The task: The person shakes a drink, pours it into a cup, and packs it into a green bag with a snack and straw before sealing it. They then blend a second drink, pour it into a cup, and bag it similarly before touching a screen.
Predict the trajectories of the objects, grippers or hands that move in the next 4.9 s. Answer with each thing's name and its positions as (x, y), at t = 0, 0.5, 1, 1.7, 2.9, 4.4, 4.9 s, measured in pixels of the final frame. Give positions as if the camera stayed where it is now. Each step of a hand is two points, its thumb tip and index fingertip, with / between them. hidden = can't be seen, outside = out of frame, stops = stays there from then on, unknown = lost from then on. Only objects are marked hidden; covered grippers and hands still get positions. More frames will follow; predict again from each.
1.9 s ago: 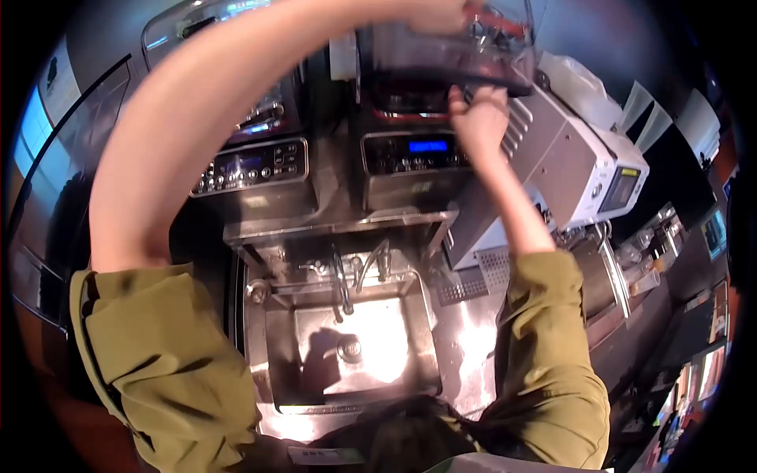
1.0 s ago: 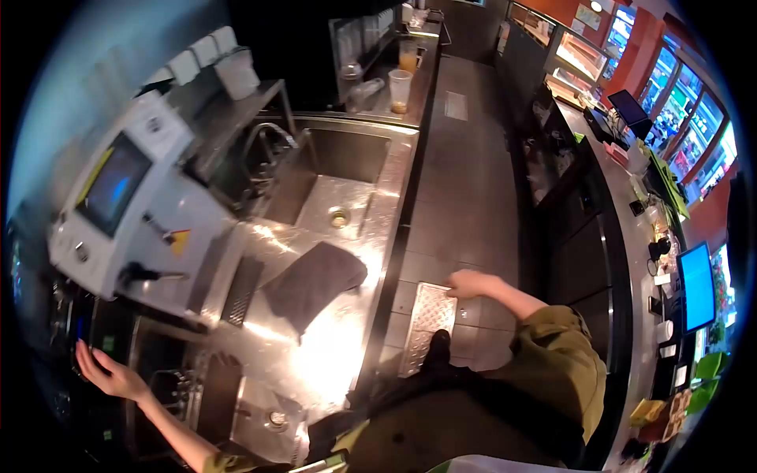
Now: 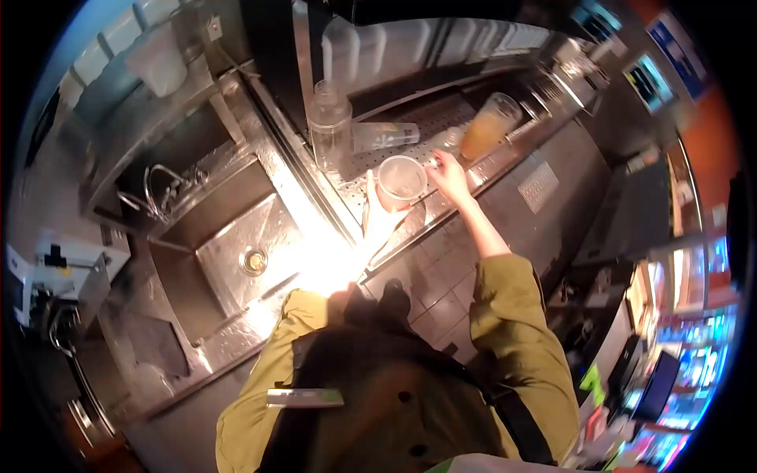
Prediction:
clear plastic cup with toppings: (400, 184) (169, 351) (124, 289) (186, 236) hidden hidden hidden
clear plastic serving cup: (384, 135) (411, 123) (423, 155) stops
clear shaker body: (488, 127) (488, 127) (488, 127) (488, 127) (486, 127) (669, 316) (669, 314)
domed shaker strainer lid: hidden hidden hidden (415, 210) (509, 96) (711, 307) (708, 304)
small clear shaker cap: hidden hidden hidden (473, 171) (509, 82) (718, 302) (715, 298)
left hand: (378, 261)/(368, 241) (188, 332)/(174, 352) (142, 289)/(125, 309) (404, 224)/(406, 208) (507, 109)/(492, 86) (706, 307)/(714, 296) (708, 275)/(705, 267)
right hand: (427, 171)/(435, 151) (405, 144)/(416, 130) (440, 183)/(460, 170) (468, 174)/(482, 159) (507, 92)/(496, 85) (656, 367)/(674, 349) (664, 379)/(675, 359)

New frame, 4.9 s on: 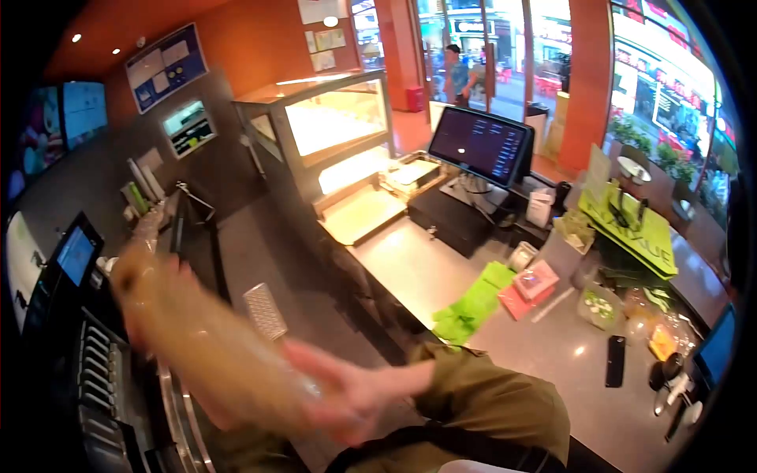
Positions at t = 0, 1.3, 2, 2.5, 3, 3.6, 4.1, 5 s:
clear shaker body: (237, 361) (237, 374) (227, 374) (219, 362) (209, 434) (230, 404) (259, 387) (285, 376)
domed shaker strainer lid: (151, 287) (172, 308) (162, 303) (132, 319) (120, 385) (140, 331) (183, 299) (220, 281)
small clear shaker cap: (130, 265) (150, 286) (141, 278) (106, 300) (98, 364) (119, 307) (162, 274) (200, 251)
left hand: (137, 274)/(151, 254) (161, 302)/(163, 285) (140, 311)/(132, 278) (105, 338)/(106, 308) (99, 377)/(96, 341) (133, 319)/(133, 292) (152, 336)/(173, 275) (185, 278)/(198, 253)
right hand: (331, 443)/(288, 389) (319, 451)/(281, 410) (335, 434)/(311, 412) (282, 435)/(238, 387) (284, 458)/(246, 433) (325, 445)/(292, 429) (350, 440)/(336, 438) (393, 446)/(370, 429)

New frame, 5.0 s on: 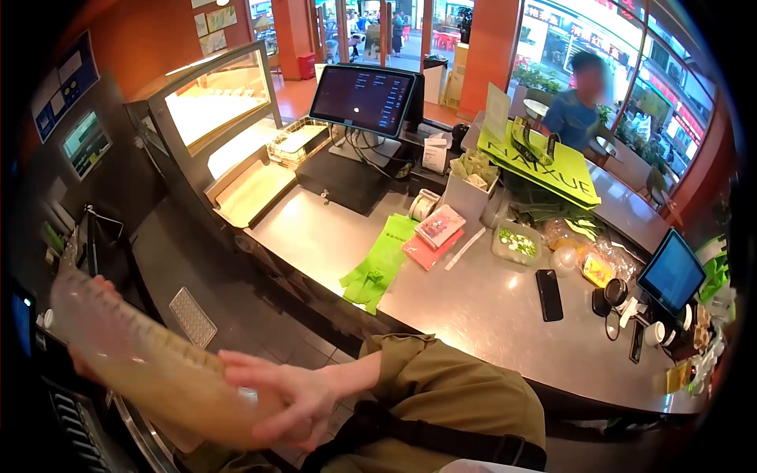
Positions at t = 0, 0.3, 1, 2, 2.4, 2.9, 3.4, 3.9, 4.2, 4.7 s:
clear shaker body: (189, 388) (178, 380) outside hidden hidden hidden hidden hidden hidden hidden
domed shaker strainer lid: (90, 310) (110, 313) hidden hidden hidden hidden hidden hidden hidden hidden
small clear shaker cap: (67, 285) (94, 292) hidden hidden hidden hidden hidden hidden hidden hidden
left hand: (74, 315)/(82, 283) (109, 301)/(113, 285) unknown
right hand: (301, 446)/(265, 434) (273, 439)/(234, 419) outside unknown

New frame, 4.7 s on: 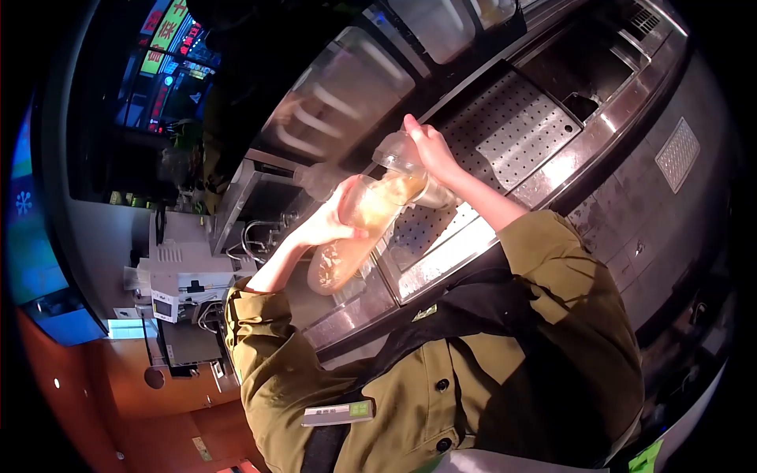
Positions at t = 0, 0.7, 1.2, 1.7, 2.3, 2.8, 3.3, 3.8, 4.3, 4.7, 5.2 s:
clear plastic serving cup: (421, 187) (421, 187) (421, 187) (421, 187) (421, 187) (421, 187) (411, 180) (368, 261) (316, 469) outside outside
clear shaker body: (352, 234) (353, 226) (348, 226) (342, 226) (349, 225) (348, 230) (359, 201) hidden hidden hidden hidden
domed shaker strainer lid: (399, 154) (396, 152) (397, 148) (396, 146) (393, 144) (319, 213) (335, 182) hidden hidden hidden hidden
left hand: (366, 237)/(359, 176) (366, 232)/(362, 167) (363, 230)/(359, 167) (358, 231)/(352, 167) (360, 232)/(346, 169) (370, 237)/(314, 218) (381, 197)/(322, 207) (433, 420)/(432, 421) (480, 458)/(480, 456) (470, 465)/(472, 462) outside
right hand: (408, 116)/(408, 133) (406, 114)/(406, 132) (406, 112)/(406, 127) (405, 109)/(406, 126) (401, 108)/(401, 125) (310, 218)/(311, 176) (412, 203)/(375, 153) (369, 295)/(309, 281) outside outside outside

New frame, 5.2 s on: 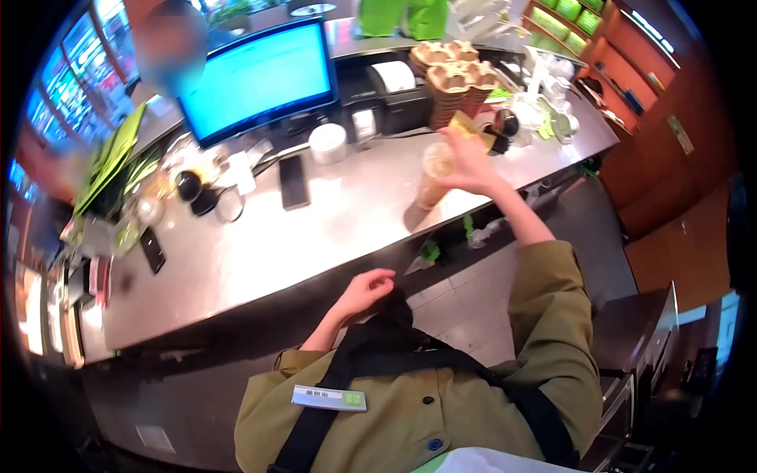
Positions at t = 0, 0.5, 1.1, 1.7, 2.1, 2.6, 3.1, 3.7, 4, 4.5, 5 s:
clear plastic serving cup: (435, 174) (433, 139) (425, 149) (460, 132) (456, 137) (445, 142) (462, 134) stops
yellow snack packet: (471, 130) (471, 130) (423, 135) (402, 135) stops
black barcode scanner: (504, 128) (504, 128) (504, 128) (499, 126) (473, 167) (492, 139) stops
round white paper sheet: hidden hidden hidden hidden hidden hidden hidden (570, 96) (565, 104) (555, 102) (568, 107)
round white paper sheet: hidden hidden hidden hidden hidden hidden hidden hidden hidden (553, 94) (507, 70)
left hand: (388, 286)/(391, 276) (440, 167)/(403, 141) (443, 156)/(412, 149) (474, 141)/(442, 133) (468, 162)/(432, 150) (463, 162)/(439, 158) (476, 159)/(461, 158) (569, 104)/(559, 97) (559, 102)/(557, 104) (548, 95)/(547, 98) (559, 105)/(557, 104)
right hand: (442, 178)/(444, 131) (446, 141)/(445, 101) (453, 137)/(448, 123) (507, 131)/(512, 105) (489, 146)/(476, 138) (527, 114)/(529, 97) (531, 81)/(530, 79) (580, 96)/(580, 96) (576, 92)/(574, 93) (556, 93)/(553, 94) (519, 68)/(517, 71)

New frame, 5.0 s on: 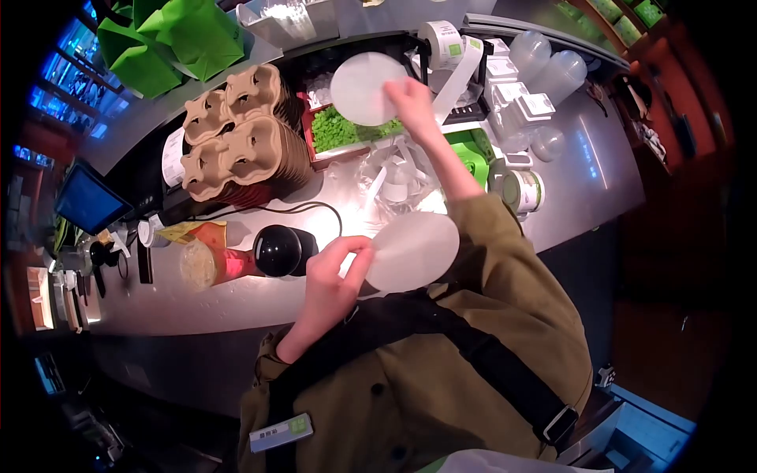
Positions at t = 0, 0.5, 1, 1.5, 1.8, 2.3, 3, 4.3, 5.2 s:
clear plastic serving cup: (213, 264) (213, 264) (213, 264) (213, 264) (213, 264) (213, 264) (223, 263) (231, 233) (231, 233)
round white paper sheet: (410, 252) (358, 267) (258, 310) (200, 267) (190, 270) (192, 273) (194, 272) (196, 259) (196, 259)
round white paper sheet: (368, 89) (317, 115) (317, 115) hidden hidden hidden hidden hidden hidden
clear plastic cup lid: hidden hidden outside (131, 233) (171, 286) (177, 281) (185, 273) (191, 264) (191, 264)
left hand: (365, 253)/(364, 249) (318, 279)/(312, 275) (236, 320)/(231, 321) (190, 295)/(196, 298) (182, 291)/(190, 291) (188, 289)/(193, 289) (188, 289)/(191, 285) (207, 295)/(173, 295) (343, 409)/(340, 405)
right hand: (384, 88)/(389, 91) outside unknown

